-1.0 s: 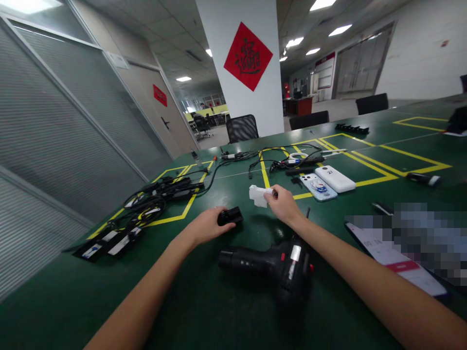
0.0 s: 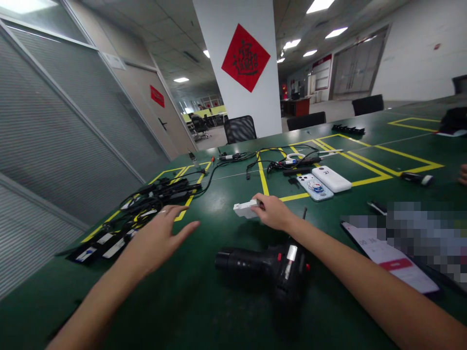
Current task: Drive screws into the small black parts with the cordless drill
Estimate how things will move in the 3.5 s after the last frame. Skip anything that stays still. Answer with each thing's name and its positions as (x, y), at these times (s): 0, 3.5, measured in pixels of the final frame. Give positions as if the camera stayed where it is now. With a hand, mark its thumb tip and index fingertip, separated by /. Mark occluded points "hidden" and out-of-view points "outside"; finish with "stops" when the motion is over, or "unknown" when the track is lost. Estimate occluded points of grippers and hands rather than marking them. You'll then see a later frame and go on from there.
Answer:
small silver-white bracket: (247, 208) (94, 294)
left hand: (210, 220)/(205, 203) (191, 237)/(183, 222)
right hand: (253, 208)/(253, 204) (257, 215)/(249, 213)

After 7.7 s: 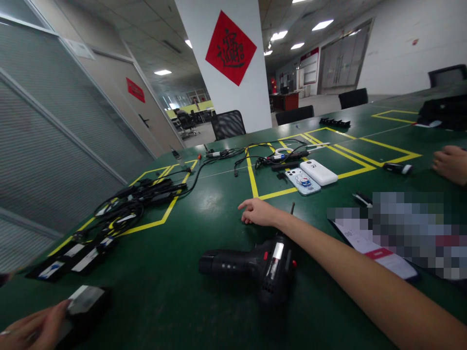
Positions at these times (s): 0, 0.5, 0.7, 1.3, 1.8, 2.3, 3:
small black plastic part: hidden hidden hidden (208, 218) (239, 206) (239, 209) (241, 210)
small silver-white bracket: hidden hidden hidden (213, 218) (235, 214) (236, 215) (242, 215)
right hand: (246, 217)/(237, 211) (247, 217)/(237, 211) (246, 217)/(237, 211) (248, 209)/(238, 205) (239, 212)/(239, 204) (241, 211)/(239, 202) (250, 192)/(245, 192)

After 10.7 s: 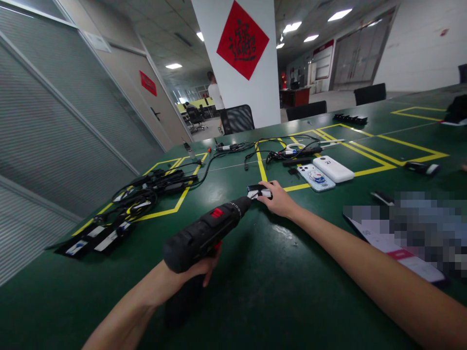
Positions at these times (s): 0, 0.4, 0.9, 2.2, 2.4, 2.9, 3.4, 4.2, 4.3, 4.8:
left hand: (220, 259)/(221, 248) (218, 263)/(219, 250) (217, 262)/(218, 250) (216, 260)/(218, 243) (216, 259)/(218, 244) (216, 259)/(218, 242) (216, 258)/(219, 238) (215, 257)/(219, 246) stops

